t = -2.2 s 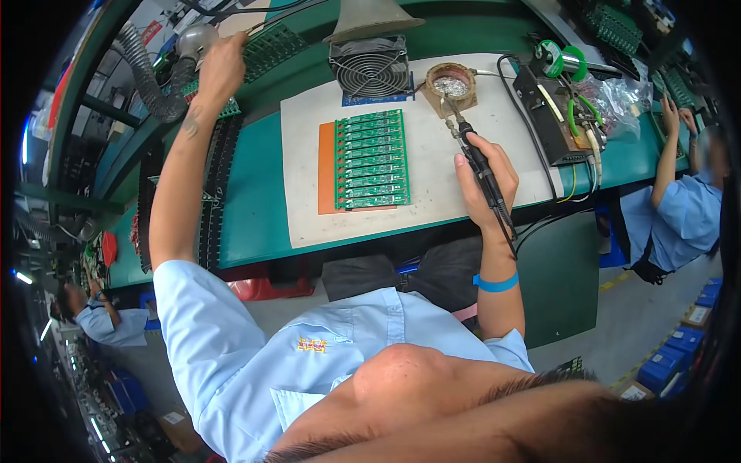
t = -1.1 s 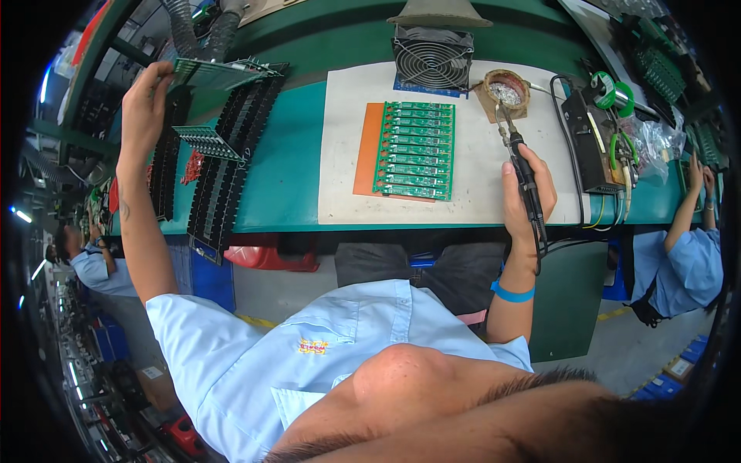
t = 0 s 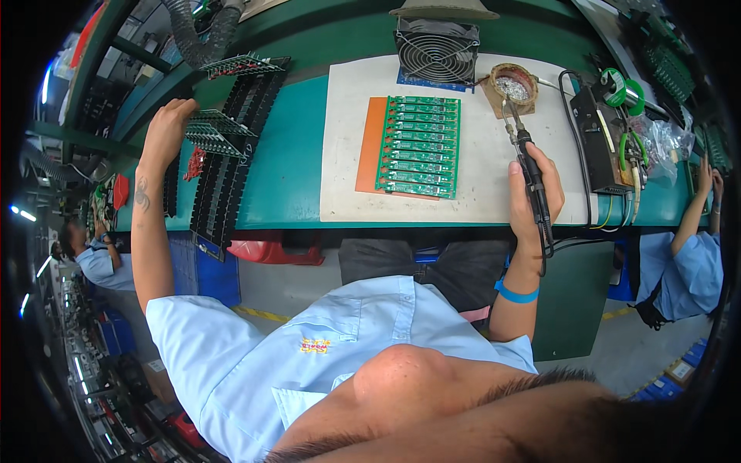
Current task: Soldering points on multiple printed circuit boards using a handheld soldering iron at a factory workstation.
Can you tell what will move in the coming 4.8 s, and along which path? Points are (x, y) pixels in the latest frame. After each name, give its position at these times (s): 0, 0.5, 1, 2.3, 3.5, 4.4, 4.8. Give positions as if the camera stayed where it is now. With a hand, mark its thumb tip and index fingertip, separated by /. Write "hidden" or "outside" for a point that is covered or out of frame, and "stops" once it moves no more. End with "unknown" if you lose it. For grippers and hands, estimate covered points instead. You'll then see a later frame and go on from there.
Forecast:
black soldering iron: (529, 168) (533, 171) (531, 175) (504, 249) (492, 260) (479, 253) (479, 252)
orange support plate with black strips: (372, 145) (372, 145) (372, 145) (372, 145) (361, 163) stops
left hand: (186, 117)/(194, 108) (348, 132)/(362, 114) (426, 123)/(433, 104) (398, 117)/(390, 90) (414, 105)/(412, 85) (414, 110)/(414, 90) unknown
right hand: (513, 165)/(526, 144) (516, 167)/(529, 146) (512, 174)/(525, 151) (485, 267)/(495, 233) (473, 278)/(482, 242) (463, 271)/(467, 234) (464, 271)/(466, 233)

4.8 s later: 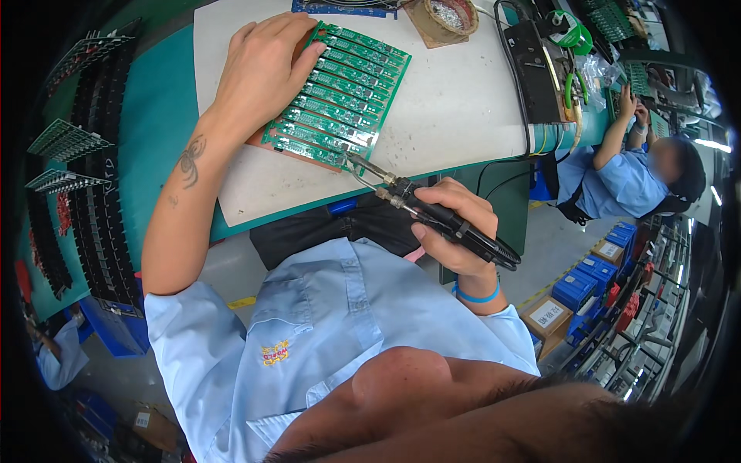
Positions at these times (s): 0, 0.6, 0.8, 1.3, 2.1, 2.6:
black soldering iron: (431, 211) (440, 199) (438, 197) (445, 198) (443, 189) (468, 151)
right hand: (416, 233)/(414, 194) (419, 220)/(422, 182) (417, 218)/(418, 181) (423, 217)/(427, 179) (421, 206)/(423, 169) (448, 164)/(461, 127)

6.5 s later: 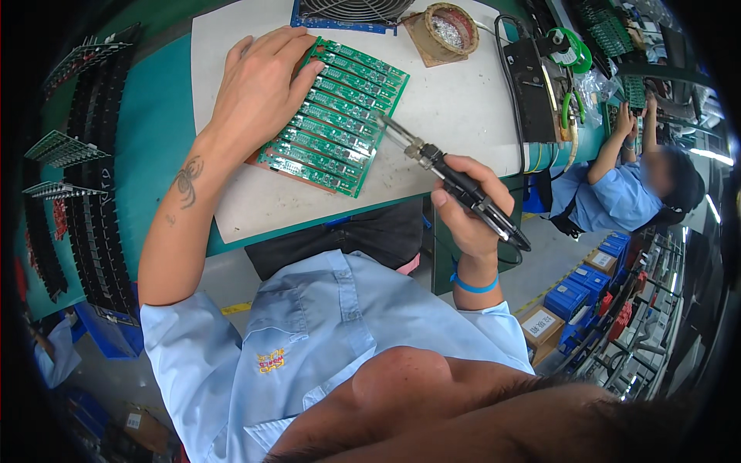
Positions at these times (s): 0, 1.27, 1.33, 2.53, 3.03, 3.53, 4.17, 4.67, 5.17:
black soldering iron: (455, 182) (442, 196) (442, 197) (434, 207) (454, 192) (454, 173) (436, 178) (438, 178) (456, 170)
orange support plate with black strips: (254, 157) (254, 157) (254, 157) (252, 172) stops
right hand: (431, 194)/(442, 156) (418, 212)/(426, 173) (418, 212)/(426, 173) (410, 218)/(421, 186) (433, 197)/(448, 166) (431, 186)/(452, 148) (415, 196)/(426, 156) (416, 196)/(427, 155) (430, 186)/(444, 146)

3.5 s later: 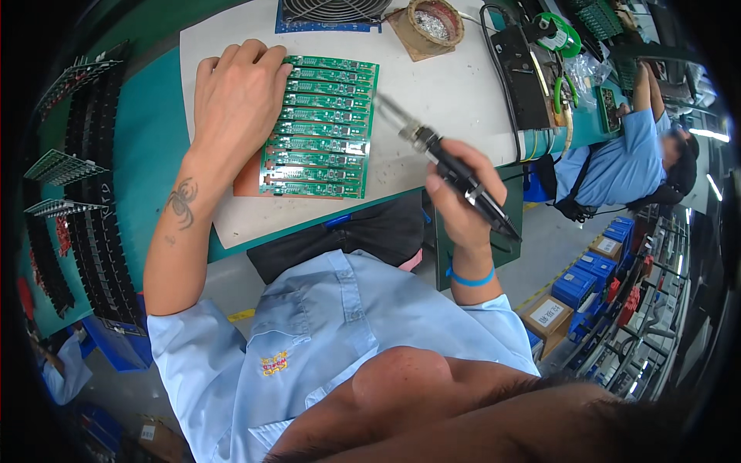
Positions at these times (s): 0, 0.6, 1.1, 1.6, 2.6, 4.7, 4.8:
black soldering iron: (448, 166) (431, 172) (433, 172) (450, 163) (445, 157) (435, 157) (435, 157)
right hand: (426, 180)/(445, 140) (411, 191)/(419, 150) (411, 191)/(419, 149) (425, 180)/(436, 139) (421, 177)/(438, 131) (413, 175)/(421, 133) (413, 175)/(420, 133)

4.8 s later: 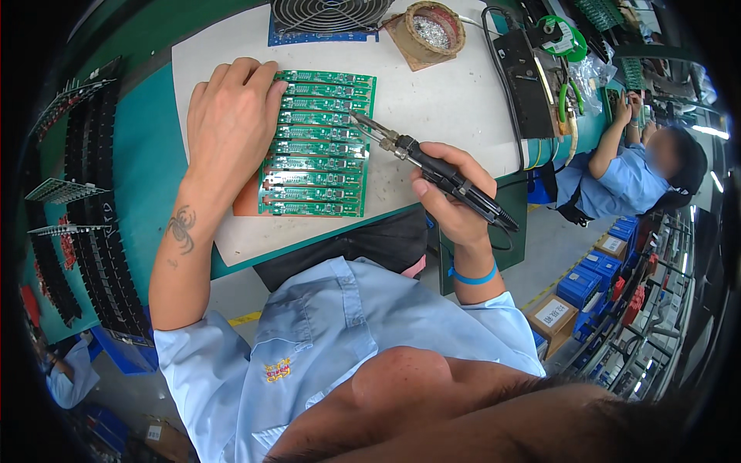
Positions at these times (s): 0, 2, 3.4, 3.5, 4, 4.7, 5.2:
black soldering iron: (435, 170) (476, 112) (439, 138) (445, 137) (474, 109) (468, 105) (467, 114)
green circuit board panel: (318, 144) (319, 144) (317, 143) (317, 143) (317, 143) (329, 162) (152, 38)
right hand: (412, 189)/(420, 147) (444, 131)/(466, 98) (415, 154)/(425, 115) (421, 152)/(434, 112) (443, 123)/(473, 86) (438, 114)/(466, 77) (436, 113)/(464, 79)

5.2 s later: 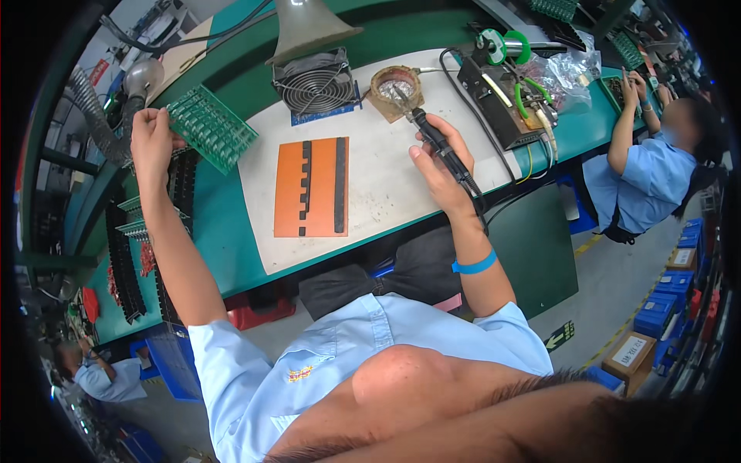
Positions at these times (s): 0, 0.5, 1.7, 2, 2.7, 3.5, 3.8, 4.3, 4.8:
black soldering iron: (439, 145) (435, 138) (429, 135) (432, 138) (438, 135) (408, 91) (400, 93) (387, 109) (387, 109)
green circuit board panel: (211, 128) (231, 69) stops
green circuit board panel with red components: (155, 162) (155, 162) (155, 139) (168, 126) (295, 172) (305, 173) (266, 170) (245, 183) (245, 178)
orange support plate with black strips: (311, 188) (311, 188) (311, 188) (311, 188) (311, 188) (311, 188) (311, 188) (313, 191) (332, 224)
left hand: (164, 111)/(163, 115) (210, 105)/(208, 90) (125, 149)/(128, 140) (134, 140)/(140, 130) (256, 209)/(264, 194) (274, 214)/(278, 199) (242, 220)/(240, 205) (227, 229)/(223, 215) (230, 222)/(228, 209)
right hand: (413, 152)/(426, 117) (419, 146)/(430, 117) (421, 149)/(431, 120) (419, 148)/(430, 119) (430, 135)/(437, 113) (438, 96)/(423, 94) (426, 102)/(406, 101) (296, 201)/(297, 163) (337, 263)/(307, 236)

